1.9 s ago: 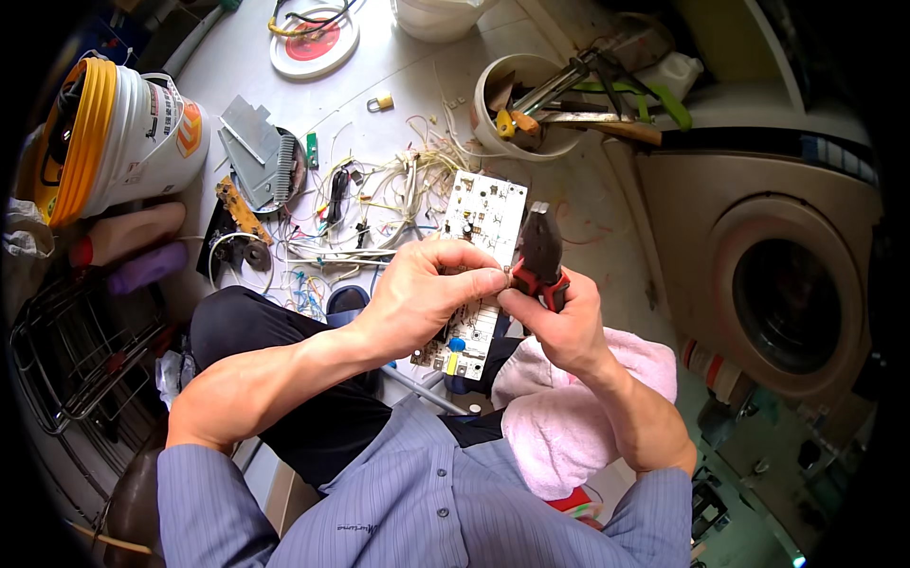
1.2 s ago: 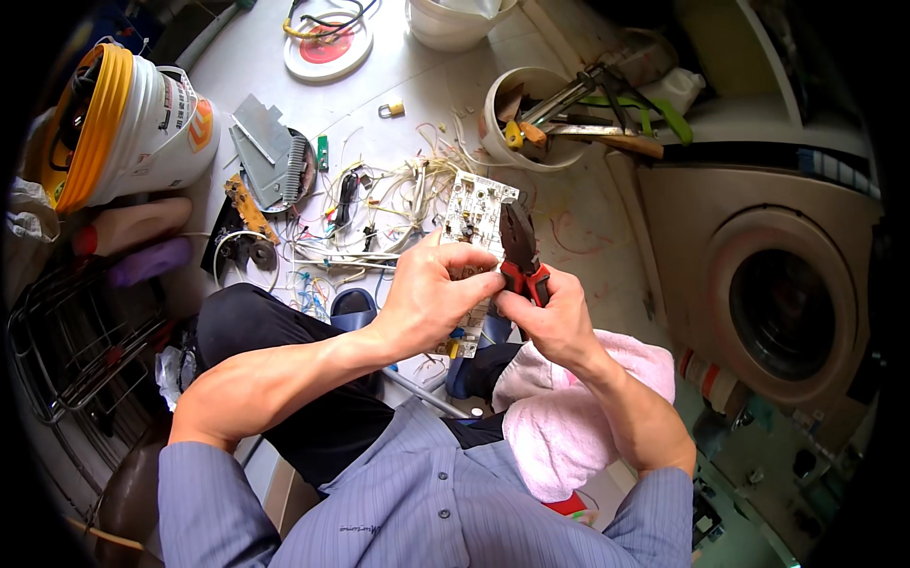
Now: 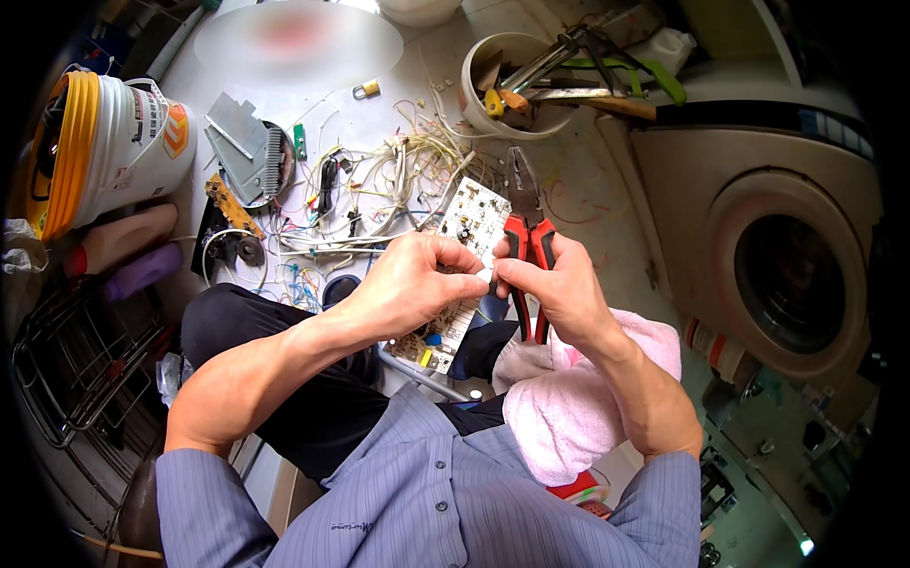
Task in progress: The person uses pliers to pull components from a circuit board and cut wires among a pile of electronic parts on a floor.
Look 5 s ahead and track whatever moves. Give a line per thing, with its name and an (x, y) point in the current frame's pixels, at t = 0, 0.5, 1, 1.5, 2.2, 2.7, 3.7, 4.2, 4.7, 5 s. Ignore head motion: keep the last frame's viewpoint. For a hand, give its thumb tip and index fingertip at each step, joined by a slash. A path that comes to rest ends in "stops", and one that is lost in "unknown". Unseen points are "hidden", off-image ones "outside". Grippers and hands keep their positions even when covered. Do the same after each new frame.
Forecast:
white circuit board: (452, 270) (451, 273) (459, 237) (514, 232) (370, 202) (368, 209) (364, 226) (445, 347) (408, 286) (403, 281)
large red and black pliers: (528, 227) (522, 231) (571, 197) (783, 314) (565, 355) (538, 309) (548, 307) (718, 298) (488, 237) (463, 246)
left hand: (481, 289)/(477, 283) (479, 294)/(478, 286) (480, 253)/(485, 235) (516, 197)/(536, 199) (382, 182)/(393, 172) (381, 227)/(386, 219) (383, 265)/(384, 231) (400, 390)/(430, 250) (393, 288)/(376, 199) (394, 268)/(374, 201)
right hand: (502, 263)/(501, 252) (500, 267)/(498, 258) (540, 234)/(537, 220) (758, 305)/(761, 292) (550, 353)/(550, 353) (525, 317)/(523, 318) (535, 303)/(536, 306) (687, 319)/(663, 305) (452, 315)/(469, 294) (444, 311)/(440, 297)

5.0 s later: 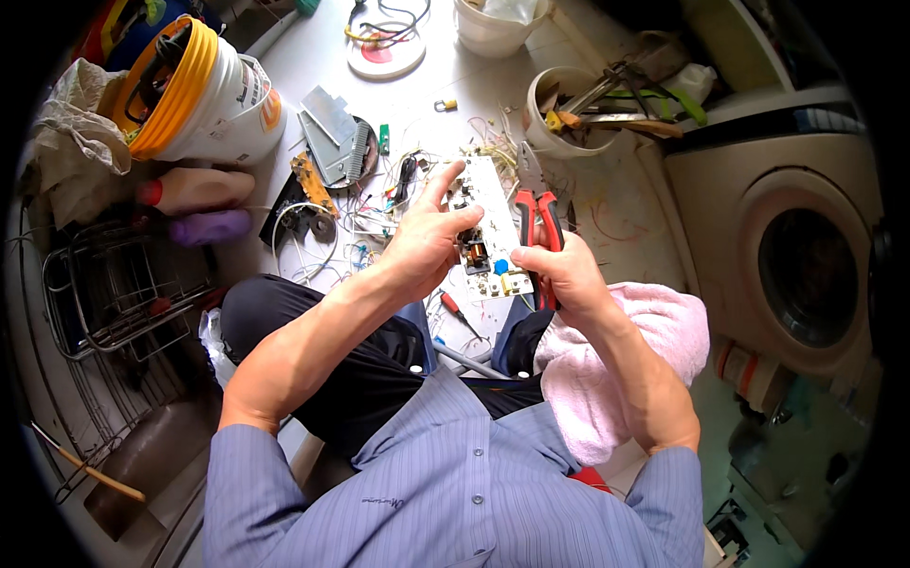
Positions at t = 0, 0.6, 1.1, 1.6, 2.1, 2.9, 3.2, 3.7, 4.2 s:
white circuit board: (483, 227) (487, 239) (469, 235) (428, 214) (406, 211) (422, 202) (428, 206) (423, 211) (431, 205)
large red and black pliers: (535, 202) (540, 210) (521, 221) (498, 245) (491, 266) (490, 273) (489, 283) stops
left hand: (481, 208)/(464, 167) (462, 207)/(448, 194) (446, 188)/(494, 197) (402, 165)/(443, 180) (386, 168)/(421, 179) (423, 172)/(441, 189) (429, 178)/(450, 195) (422, 181)/(444, 195) (432, 178)/(454, 194)
right hand: (515, 253)/(512, 247) (524, 257)/(513, 252) (501, 271)/(496, 255) (504, 279)/(500, 270) (513, 291)/(499, 262) (524, 287)/(506, 260) (517, 302)/(512, 286) (503, 320)/(502, 307) (510, 306)/(501, 290)

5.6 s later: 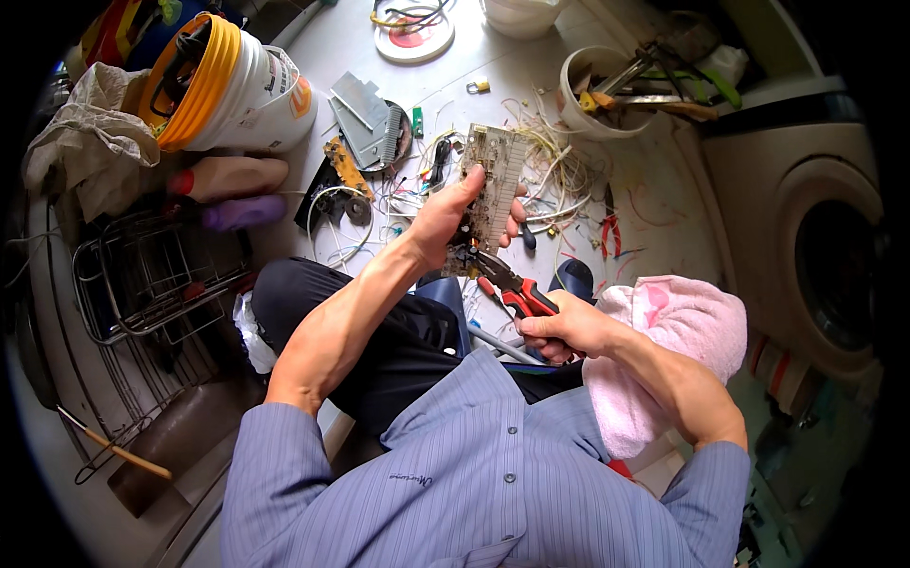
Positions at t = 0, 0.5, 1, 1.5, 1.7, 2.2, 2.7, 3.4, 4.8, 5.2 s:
white circuit board: (486, 199) (487, 203) (500, 195) (470, 180) (456, 179) (460, 165) (468, 167) (518, 210) (485, 161) (489, 160)
large red and black pliers: (518, 291) (529, 280) (530, 277) (530, 269) (534, 257) (514, 255) (514, 253) (533, 282) (519, 260) (520, 265)
left hand: (472, 162)/(520, 189) (478, 164)/(516, 190) (498, 173)/(520, 199) (437, 139)/(497, 153) (423, 140)/(474, 143) (426, 129)/(479, 131) (439, 132)/(495, 135) (508, 178)/(541, 218) (459, 130)/(519, 145) (461, 124)/(526, 143)
right hand: (518, 324)/(541, 334) (543, 307)/(547, 306) (565, 300)/(563, 290) (535, 300)/(534, 303) (537, 291)/(530, 292) (520, 282)/(502, 275) (527, 277)/(505, 284) (547, 305)/(556, 324) (531, 280)/(529, 309) (530, 292)/(535, 310)

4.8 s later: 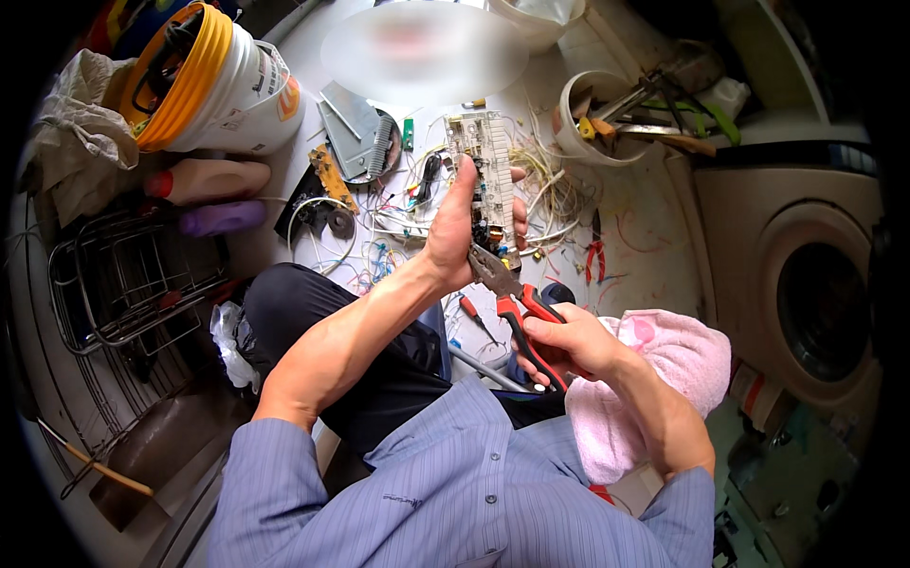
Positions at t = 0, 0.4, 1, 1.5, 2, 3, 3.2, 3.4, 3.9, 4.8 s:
white circuit board: (485, 192) (490, 191) (472, 192) (444, 183) (458, 176) (476, 175) (478, 175) (485, 178) (502, 189) (488, 186)
large red and black pliers: (513, 297) (513, 300) (518, 298) (526, 275) (534, 268) (528, 281) (531, 277) (529, 277) stops
left hand: (461, 157)/(520, 176) (464, 151)/(528, 175) (446, 153)/(505, 176) (443, 152)/(460, 177) (481, 166)/(472, 164) (484, 167)/(498, 167) (496, 171)/(496, 167) (506, 181)/(497, 171) (527, 197)/(508, 182) (491, 171)/(507, 180)
right hand: (525, 318)/(521, 345) (523, 328)/(526, 345) (527, 339)/(521, 343) (560, 303)/(555, 282) (572, 295)/(568, 277) (563, 306)/(563, 299) (566, 301)/(567, 297) (564, 300)/(565, 295) (561, 309)/(555, 288) (551, 307)/(545, 287)

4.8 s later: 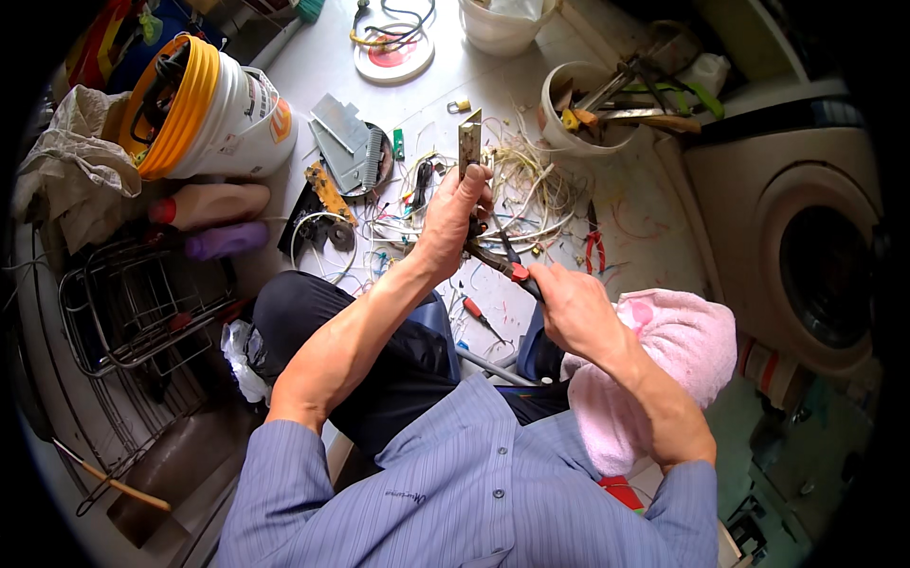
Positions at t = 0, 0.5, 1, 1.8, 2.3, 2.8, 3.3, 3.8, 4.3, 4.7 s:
white circuit board: (471, 185) (473, 190) (465, 190) (453, 209) (432, 209) (441, 231) (505, 251) (504, 262) (517, 256) (528, 253)
large red and black pliers: (515, 271) (523, 285) (535, 271) (610, 351) (567, 345) (584, 348) (734, 345) (551, 360) (544, 348) (542, 345)
left hand: (470, 169)/(490, 178) (445, 155)/(509, 178) (424, 147)/(509, 171) (432, 166)/(464, 192) (436, 198)/(461, 205) (442, 198)/(468, 202) (471, 213)/(536, 217) (472, 224)/(536, 238) (502, 248)/(548, 266) (528, 267)/(543, 259)
right hand: (547, 297)/(539, 278) (533, 306)/(531, 291) (538, 298)/(533, 284) (602, 351)/(595, 360) (562, 354)/(557, 358) (577, 355)/(572, 351) (714, 372)/(699, 336) (551, 395)/(542, 380) (545, 380)/(542, 372) (542, 379)/(533, 368)

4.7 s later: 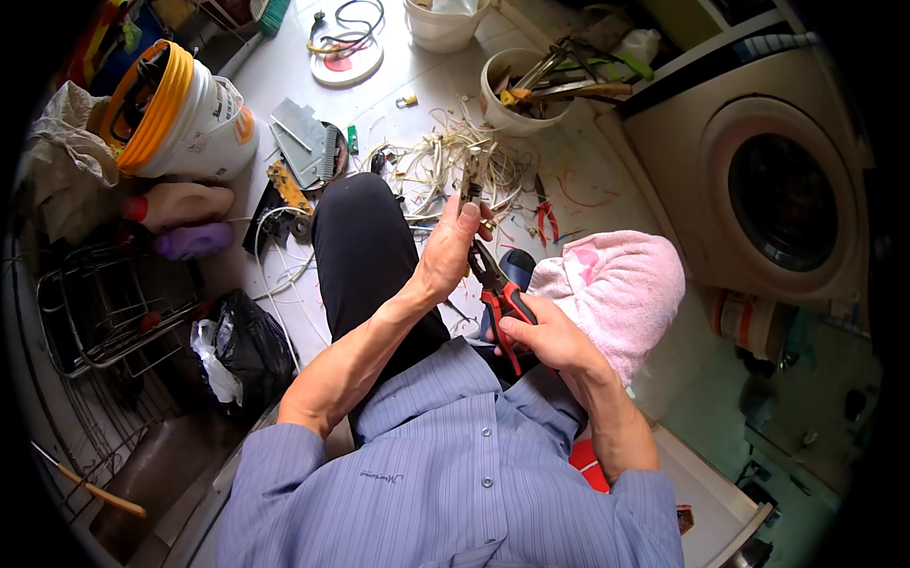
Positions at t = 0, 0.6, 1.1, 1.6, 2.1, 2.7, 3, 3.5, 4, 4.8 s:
white circuit board: (471, 199) (477, 221) (458, 227) (459, 217) (454, 221) (458, 223) (456, 221) (459, 218) (466, 226) (423, 203)
large red and black pliers: (498, 290) (509, 284) (584, 284) (525, 301) (535, 256) (510, 259) (508, 255) (511, 269) (529, 274) (528, 275)
left hand: (469, 205)/(487, 208) (446, 190)/(510, 217) (424, 188)/(484, 198) (432, 187)/(484, 202) (424, 188)/(474, 204) (446, 193)/(477, 231) (453, 196)/(474, 229) (446, 193)/(484, 223) (438, 184)/(495, 195) (409, 175)/(447, 179)
right hand: (502, 323)/(493, 317) (508, 313)/(490, 323) (555, 326)/(526, 310) (537, 336)/(521, 318) (564, 286)/(551, 241) (545, 273)/(533, 237) (544, 266)/(527, 233) (529, 292)/(525, 282) (538, 314)/(520, 303) (542, 315)/(517, 302)

